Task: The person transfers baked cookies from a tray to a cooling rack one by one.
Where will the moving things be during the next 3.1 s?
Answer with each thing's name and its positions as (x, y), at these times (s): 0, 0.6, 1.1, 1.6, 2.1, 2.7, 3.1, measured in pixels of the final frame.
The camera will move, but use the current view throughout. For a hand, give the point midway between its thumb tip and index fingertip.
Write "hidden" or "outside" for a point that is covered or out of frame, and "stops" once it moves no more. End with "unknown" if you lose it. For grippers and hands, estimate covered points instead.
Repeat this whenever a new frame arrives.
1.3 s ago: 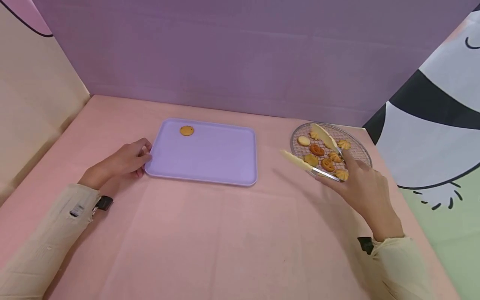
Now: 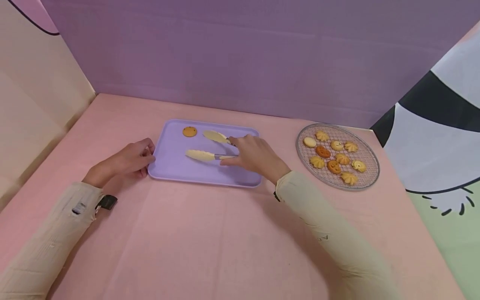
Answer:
metal tongs with cream tips: (222, 148) (210, 138) (208, 137) (209, 138) (223, 136) (245, 142) (279, 152)
round golden-brown cookie: (190, 132) (190, 132) (191, 129) (191, 130) (200, 125) (220, 126) (254, 135)
right hand: (235, 153) (225, 148) (222, 146) (224, 146) (235, 141) (256, 145) (287, 155)

